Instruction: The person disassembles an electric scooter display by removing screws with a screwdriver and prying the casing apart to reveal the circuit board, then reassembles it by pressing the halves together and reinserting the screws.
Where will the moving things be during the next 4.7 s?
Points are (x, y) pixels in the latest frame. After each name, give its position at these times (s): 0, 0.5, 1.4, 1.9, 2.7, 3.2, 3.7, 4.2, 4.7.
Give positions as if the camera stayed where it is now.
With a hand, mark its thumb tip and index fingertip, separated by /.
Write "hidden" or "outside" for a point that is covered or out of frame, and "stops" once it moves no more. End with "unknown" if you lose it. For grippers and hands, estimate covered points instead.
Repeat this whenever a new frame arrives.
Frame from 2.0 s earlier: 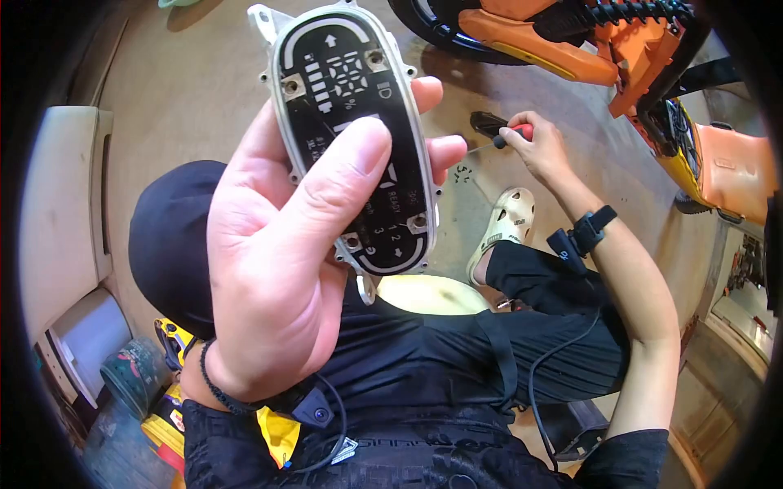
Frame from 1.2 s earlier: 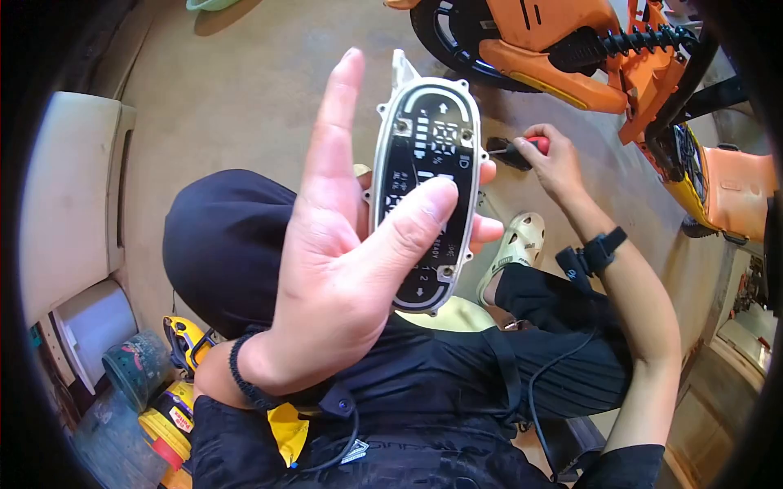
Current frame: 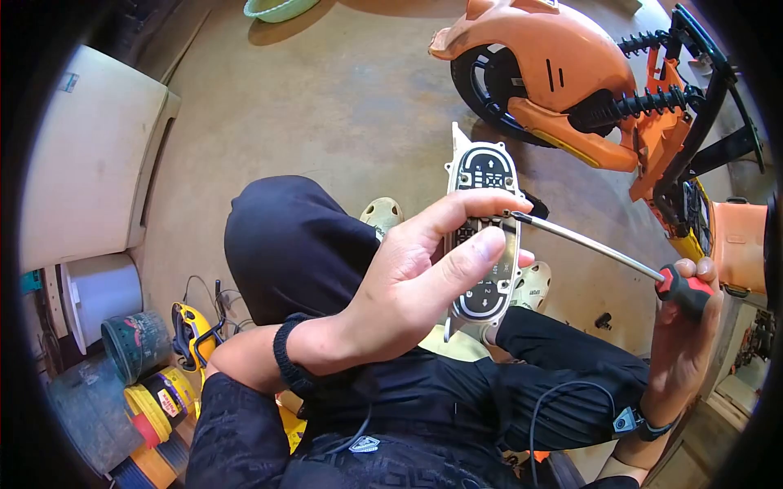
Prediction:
oval scooter display unit: (482, 230) (474, 228) (468, 224) (466, 220) (463, 217) (468, 225) (468, 223) (455, 205) (447, 192)
red and black screwdriver: (640, 268) (636, 264) (640, 274) (638, 275) (633, 287) (664, 268) (659, 234) (548, 186) (534, 188)
tiny screw: (505, 213) (499, 218) (505, 229) (502, 228) (500, 233) hidden hidden hidden hidden
left hand: (489, 232)/(517, 207) (493, 245)/(509, 208) (488, 245)/(503, 222) (486, 244)/(500, 222) (476, 244)/(488, 227) (480, 249)/(501, 227) (472, 232)/(495, 207) (454, 218)/(477, 189) (450, 211)/(465, 184)
right hand: (724, 299)/(701, 261) (713, 287)/(692, 259) (721, 304)/(703, 271) (720, 304)/(701, 271) (702, 337)/(709, 281) (731, 317)/(722, 280) (720, 268)/(711, 246) (550, 183)/(557, 181) (529, 185)/(536, 181)

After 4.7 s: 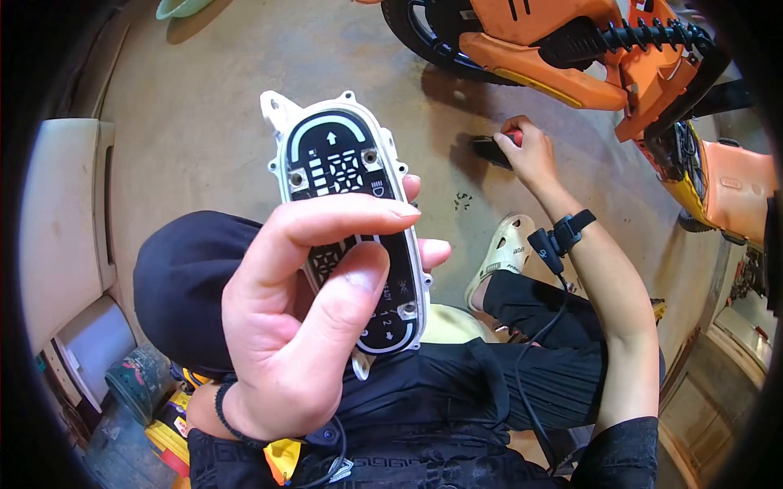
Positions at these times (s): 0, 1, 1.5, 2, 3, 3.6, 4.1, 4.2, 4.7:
oval scooter display unit: (352, 225) (374, 249) (395, 320) (396, 316) (385, 269) (379, 255) (409, 257) (417, 256) (428, 243)
red and black screwdriver: (504, 138) (703, 227) (672, 303) (669, 299) (660, 312) (679, 290) (684, 302) (682, 312) (665, 327)
tiny screw: hidden (484, 100) (458, 278) (466, 269) (462, 274) (477, 195) (475, 185) (464, 197) (447, 209)
left hand: (363, 258)/(383, 203) (388, 263)/(431, 210) (361, 343)/(483, 253) (404, 335)/(480, 282) (449, 303)/(464, 274) (433, 302)/(446, 229) (432, 303)/(488, 274) (438, 303)/(494, 280) (444, 293)/(491, 277)

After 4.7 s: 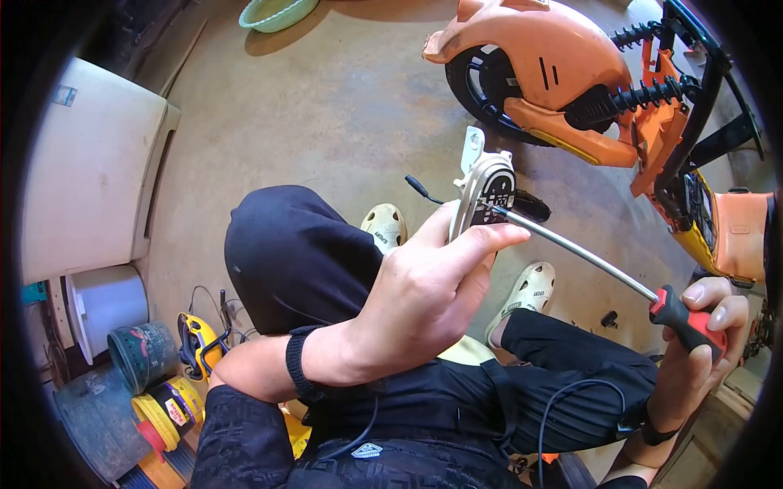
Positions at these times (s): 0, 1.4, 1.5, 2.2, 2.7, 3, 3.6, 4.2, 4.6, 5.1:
red and black screwdriver: (642, 289) (629, 284) (627, 283) (626, 282) (623, 280) (624, 283) (620, 280) (623, 288) (621, 284) (623, 290)
left hand: (486, 250)/(516, 235) (473, 264)/(504, 234) (471, 263)/(501, 233) (473, 264)/(503, 234) (472, 262)/(504, 233) (474, 264)/(504, 234) (476, 260)/(506, 233) (477, 263)/(509, 236) stops
right hand: (700, 355)/(711, 314) (677, 376)/(726, 282) (673, 359)/(731, 279) (686, 363)/(718, 275) (678, 352)/(721, 268) (688, 368)/(717, 279) (673, 342)/(722, 266) (675, 365)/(718, 290) (669, 368)/(719, 286) (680, 370)/(720, 290)

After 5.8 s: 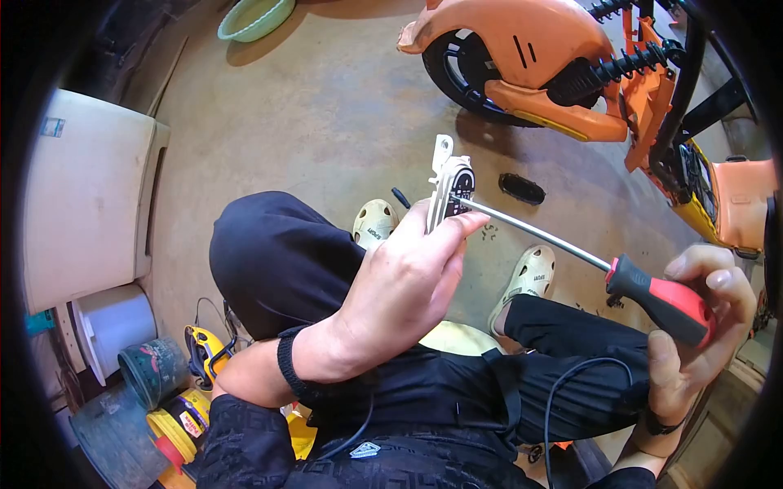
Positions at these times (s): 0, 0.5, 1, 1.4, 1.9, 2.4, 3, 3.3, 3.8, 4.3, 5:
oval scooter display unit: (450, 210) (454, 213) (457, 214) (456, 213) (459, 215) (457, 216) (450, 209) (454, 215) (457, 229) stops
red and black screwdriver: (607, 268) (610, 270) (614, 270) (612, 270) (614, 270) (608, 270) (601, 271) (626, 297) (578, 400) (591, 398) (577, 385)
left hand: (455, 247)/(480, 218) (457, 251)/(486, 222) (457, 250)/(486, 221) (457, 249)/(485, 222) (460, 250)/(487, 224) (458, 251)/(485, 225) (455, 242)/(478, 218) (455, 244)/(480, 220) (457, 253)/(486, 227) (464, 252)/(495, 227) (460, 256)/(494, 236)
right hand: (656, 359)/(725, 253) (664, 368)/(720, 270) (673, 365)/(727, 262) (669, 365)/(721, 262) (671, 354)/(715, 274) (668, 359)/(713, 266) (634, 350)/(678, 286) (645, 399)/(712, 323) (552, 487)/(597, 454) (579, 454)/(627, 423) (579, 419)/(570, 446)

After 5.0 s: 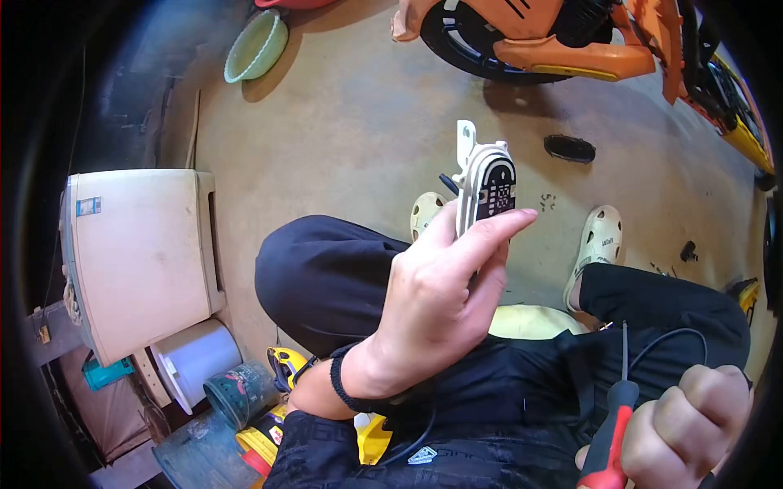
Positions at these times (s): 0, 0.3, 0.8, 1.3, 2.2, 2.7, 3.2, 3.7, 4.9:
oval scooter display unit: (486, 215) (484, 217) (466, 214) (458, 218) (458, 210) (450, 206) (463, 217) (464, 220) (457, 217)
red and black screwdriver: (623, 397) (621, 385) (571, 177) (570, 183) (582, 170) (712, 198) (697, 248) (710, 234) (701, 226)
tiny screw: hidden hidden hidden hidden hidden (534, 159) (515, 218) (509, 205) (495, 214)
left hand: (490, 245)/(522, 215) (491, 247)/(522, 216) (468, 248)/(505, 216) (457, 252)/(490, 223) (461, 244)/(494, 218) (471, 234)/(485, 201) (506, 250)/(501, 218) (494, 236)/(503, 213) (484, 234)/(500, 210)
right hand: (622, 439)/(598, 479) (609, 445)/(587, 459) (598, 190)/(598, 162) (574, 181)/(576, 168) (595, 166)/(598, 151) unknown

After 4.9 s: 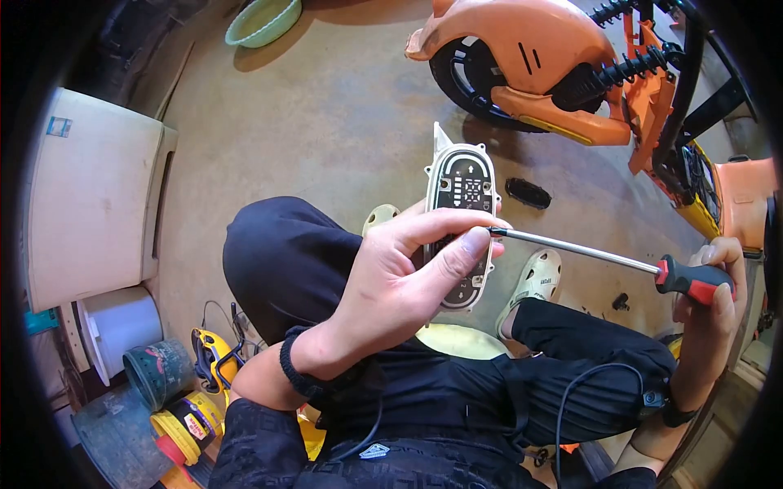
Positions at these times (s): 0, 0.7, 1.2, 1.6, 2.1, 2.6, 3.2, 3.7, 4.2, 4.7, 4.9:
red and black screwdriver: (644, 268) (651, 257) (644, 260) (630, 274) (630, 276) (628, 268) (630, 260) (627, 256) (627, 257) (630, 263) (624, 255)
tiny screw: (489, 230) (496, 190) (495, 194) (490, 196) (496, 199) (494, 206) stops
left hand: (485, 242)/(495, 227) (468, 249)/(503, 230) (465, 254)/(503, 232) (462, 252)/(500, 226) (465, 257)/(501, 230) stops
right hand: (725, 288)/(705, 256) (724, 309)/(716, 264) (714, 312)/(710, 270) (679, 348)/(710, 285) (667, 374)/(736, 265) (683, 353)/(726, 257) (698, 334)/(719, 247) (683, 319)/(716, 237) (683, 328)/(710, 251) (688, 323)/(715, 254) (678, 311)/(710, 232)

